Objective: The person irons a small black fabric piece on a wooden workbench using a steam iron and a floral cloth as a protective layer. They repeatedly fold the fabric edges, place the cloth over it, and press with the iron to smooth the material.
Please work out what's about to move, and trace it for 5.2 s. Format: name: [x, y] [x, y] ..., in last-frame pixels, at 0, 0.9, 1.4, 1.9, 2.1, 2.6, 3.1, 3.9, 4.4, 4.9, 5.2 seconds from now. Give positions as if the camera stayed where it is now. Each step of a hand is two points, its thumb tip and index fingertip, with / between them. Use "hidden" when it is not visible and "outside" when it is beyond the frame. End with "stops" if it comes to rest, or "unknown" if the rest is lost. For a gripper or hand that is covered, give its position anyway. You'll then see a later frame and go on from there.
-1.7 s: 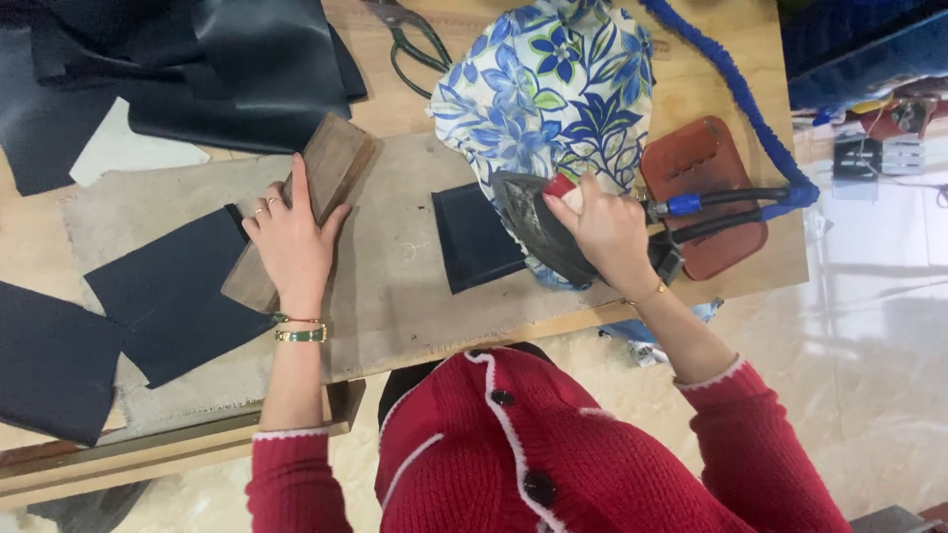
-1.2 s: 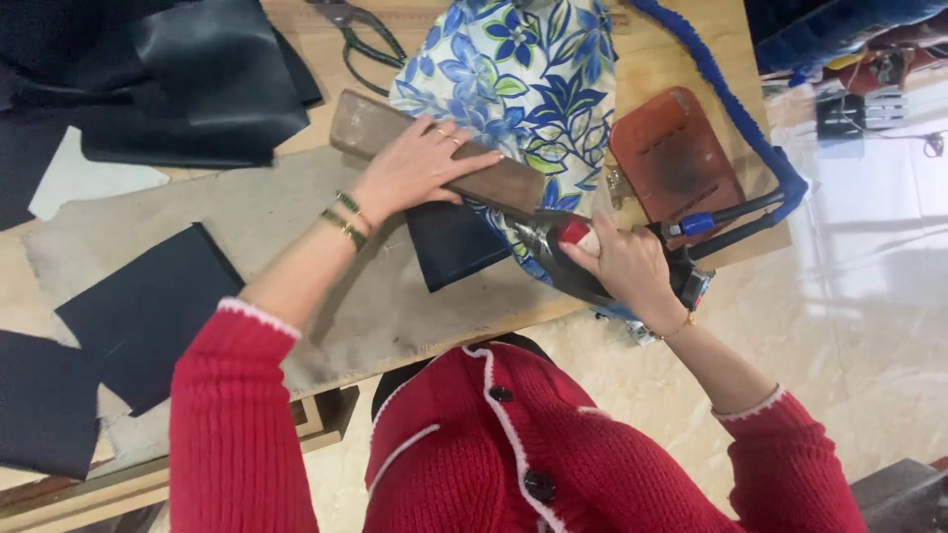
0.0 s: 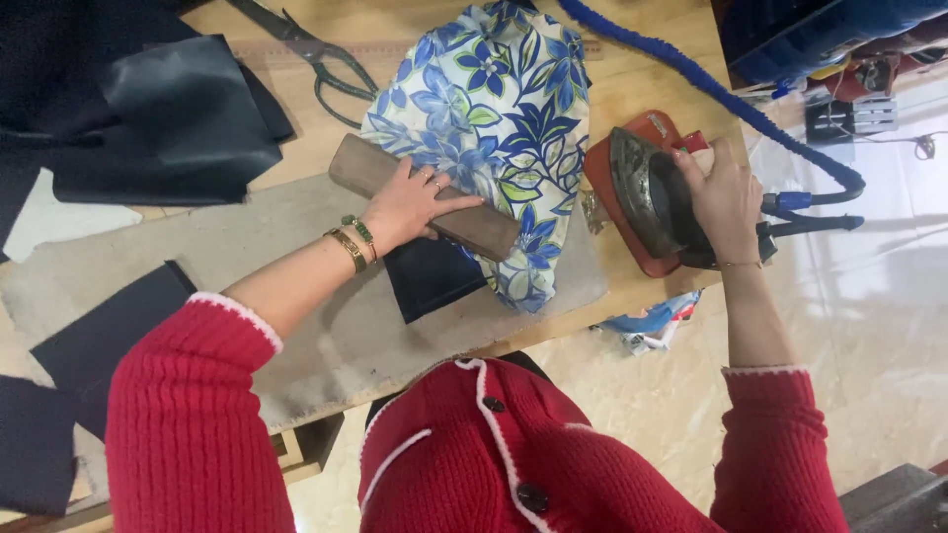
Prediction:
wooden block: [424, 197] [228, 243] stops
blue floral cloth: [489, 130] [490, 131] [502, 86] stops
small black pointed fabric piece: [438, 275] [438, 275] [438, 275] [447, 258] [446, 258] [439, 262] [428, 265] stops
left hand: [437, 237]/[483, 197] [278, 250]/[253, 192] [405, 223]/[404, 193] [457, 214]/[463, 187] [454, 212]/[455, 188] [410, 233]/[401, 215] [390, 248]/[375, 222] [396, 255]/[395, 237] [378, 265]/[372, 249] [390, 249]/[399, 236] [390, 275]/[382, 249]
right hand: [676, 149]/[707, 152] [498, 247]/[508, 248] [601, 56]/[657, 25] [495, 207]/[483, 197] [494, 207]/[482, 198] [508, 208]/[501, 197] [461, 212]/[452, 197] [435, 233]/[417, 216] stops

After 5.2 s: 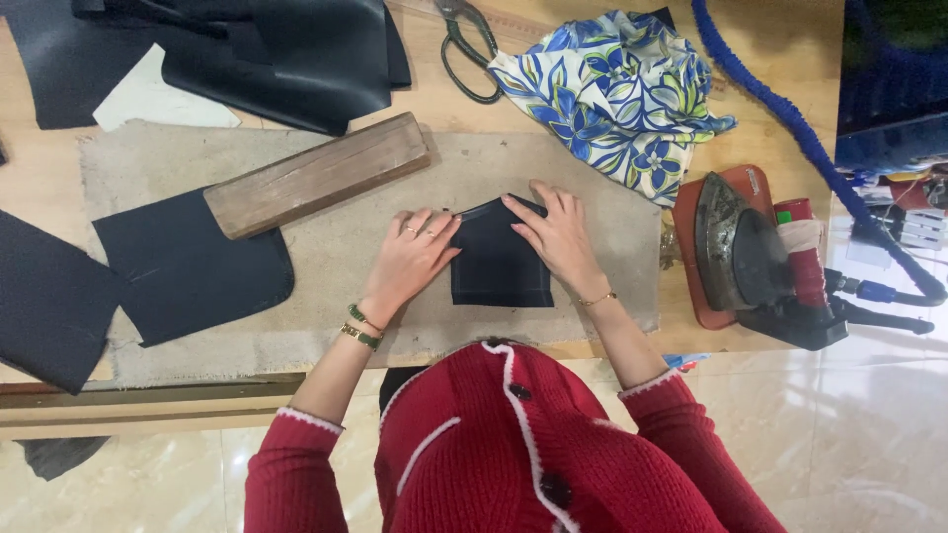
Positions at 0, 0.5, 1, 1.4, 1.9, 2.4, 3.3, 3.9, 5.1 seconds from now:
small black pointed fabric piece: [501, 255] [502, 255] [507, 256] [509, 256] [509, 255] [508, 255] [516, 253] [516, 258] [476, 298]
wooden drawer: [160, 410] [160, 410] [160, 410] [160, 410] [160, 410] [160, 410] [160, 410] [160, 410] [22, 468]
left hand: [460, 249]/[460, 222] [480, 214]/[465, 211] [500, 231]/[503, 204] [499, 229]/[502, 204] [498, 227]/[502, 203] [499, 227]/[502, 203] [504, 213]/[501, 192] [505, 237]/[499, 202] [198, 410]/[223, 417]
right hand: [515, 225]/[504, 201] [516, 224]/[505, 200] [529, 201]/[525, 182] [517, 202]/[521, 190] [518, 203]/[513, 200] [521, 209]/[512, 202] [509, 185]/[511, 177] [513, 186]/[516, 179] [397, 294]/[386, 265]

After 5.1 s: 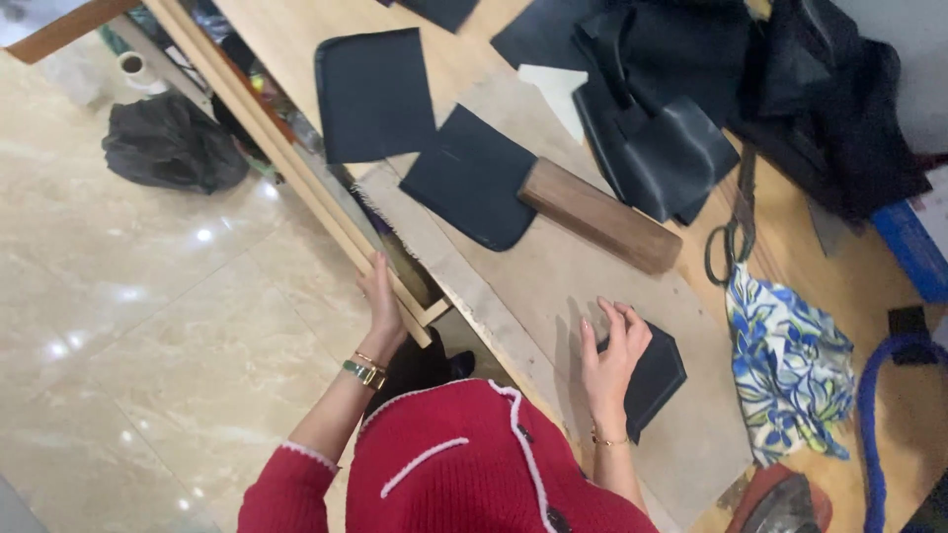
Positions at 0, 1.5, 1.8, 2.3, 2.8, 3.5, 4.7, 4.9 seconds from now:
small black pointed fabric piece: [644, 378] [618, 313] [618, 313] [618, 313] [618, 313] [618, 313] [611, 333] [603, 316]
left hand: [379, 250]/[353, 268] outside outside outside outside [427, 109]/[432, 83] [588, 282]/[589, 281] [590, 272]/[594, 267]
right hand: [585, 322]/[601, 299] [484, 156]/[505, 144] [488, 156]/[508, 144] [492, 151]/[513, 141] [493, 153]/[515, 141] [496, 214]/[519, 199] [637, 398]/[659, 392] [630, 351]/[647, 340]

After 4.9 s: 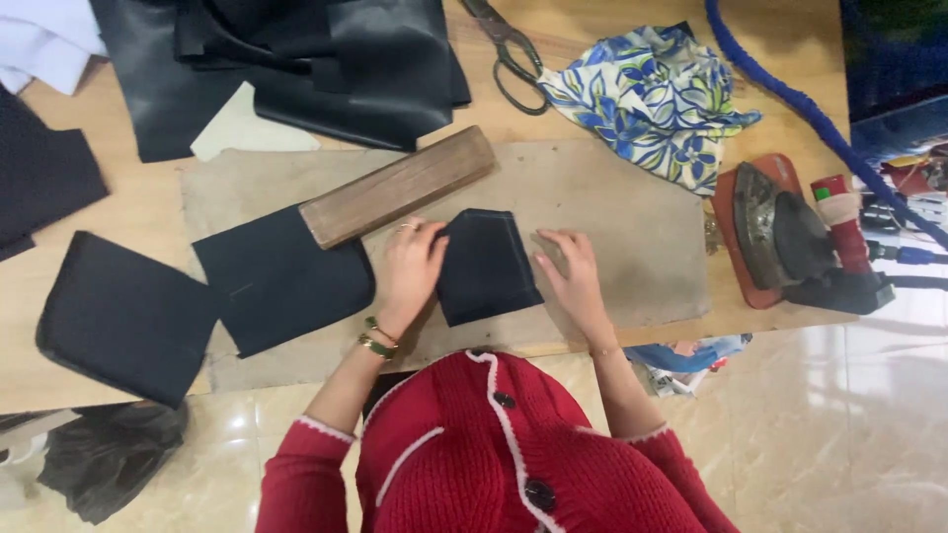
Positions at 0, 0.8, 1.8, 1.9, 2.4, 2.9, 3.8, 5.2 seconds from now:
left hand: [445, 237]/[443, 227] [466, 260]/[468, 231] [477, 256]/[473, 226] [476, 256]/[473, 226] [484, 265]/[486, 227] [492, 273]/[489, 227] [505, 279]/[489, 230] [487, 266]/[471, 230]
right hand: [536, 255]/[539, 232] [479, 219]/[485, 208] [481, 226]/[480, 222] [482, 231]/[478, 224] [491, 252]/[487, 232] [519, 234]/[516, 219] [525, 240]/[523, 238] [476, 226]/[476, 219]

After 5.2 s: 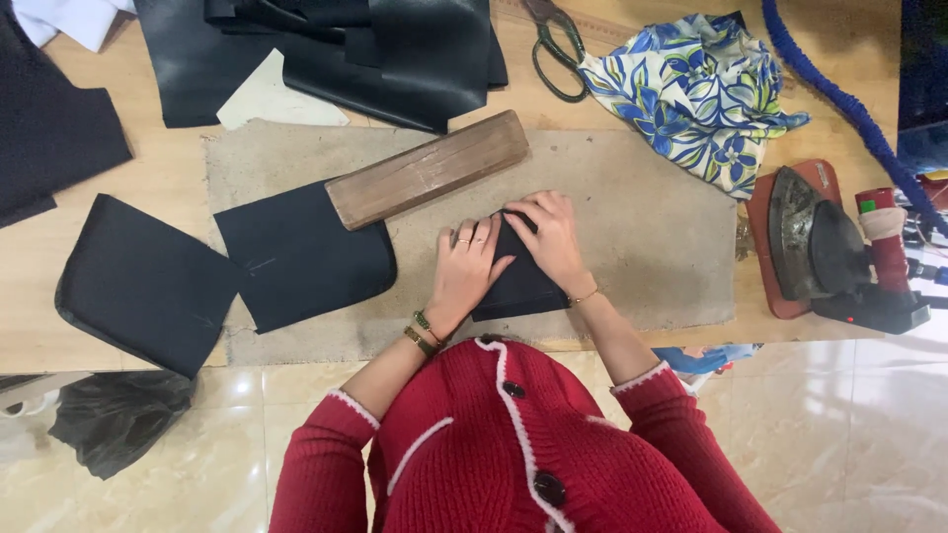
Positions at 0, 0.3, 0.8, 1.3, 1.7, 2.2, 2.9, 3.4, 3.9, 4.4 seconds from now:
small black pointed fabric piece: [518, 271] [516, 270] [510, 266] [498, 265] [502, 269] [503, 267] [490, 265] [497, 272] stops
left hand: [513, 256]/[499, 218] [502, 257]/[494, 219] [458, 275]/[446, 238] outside outside outside [479, 280]/[481, 232] [500, 244]/[495, 216] stops
right hand: [506, 214]/[506, 207] [508, 220]/[505, 216] [515, 228]/[505, 214] [511, 224]/[507, 208] [514, 227]/[511, 207] [514, 225]/[511, 206] [504, 220]/[506, 204] [511, 218]/[511, 206] [505, 215]/[503, 212] [516, 241]/[508, 225]

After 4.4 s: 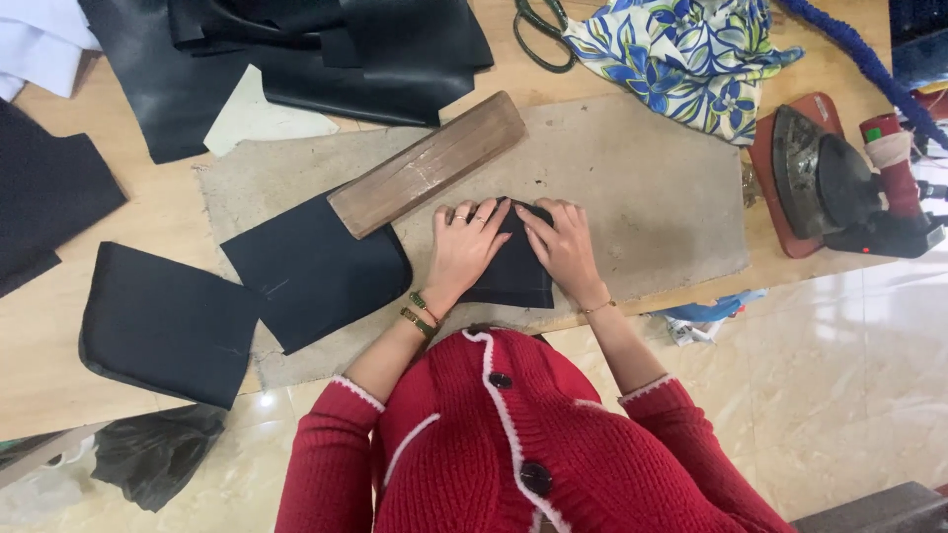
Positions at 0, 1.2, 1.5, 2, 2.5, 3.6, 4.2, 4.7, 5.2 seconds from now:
left hand: [511, 233]/[507, 204] [521, 245]/[522, 206] [523, 249]/[519, 209] [520, 247]/[515, 211] [528, 251]/[526, 213] [540, 263]/[537, 215] stops
right hand: [526, 224]/[516, 210] [545, 218]/[540, 207] [552, 223]/[545, 218] [553, 230]/[540, 221] [564, 227]/[557, 215] [555, 245]/[546, 227] [557, 244]/[549, 227] [730, 112]/[727, 121] [729, 124]/[731, 126]

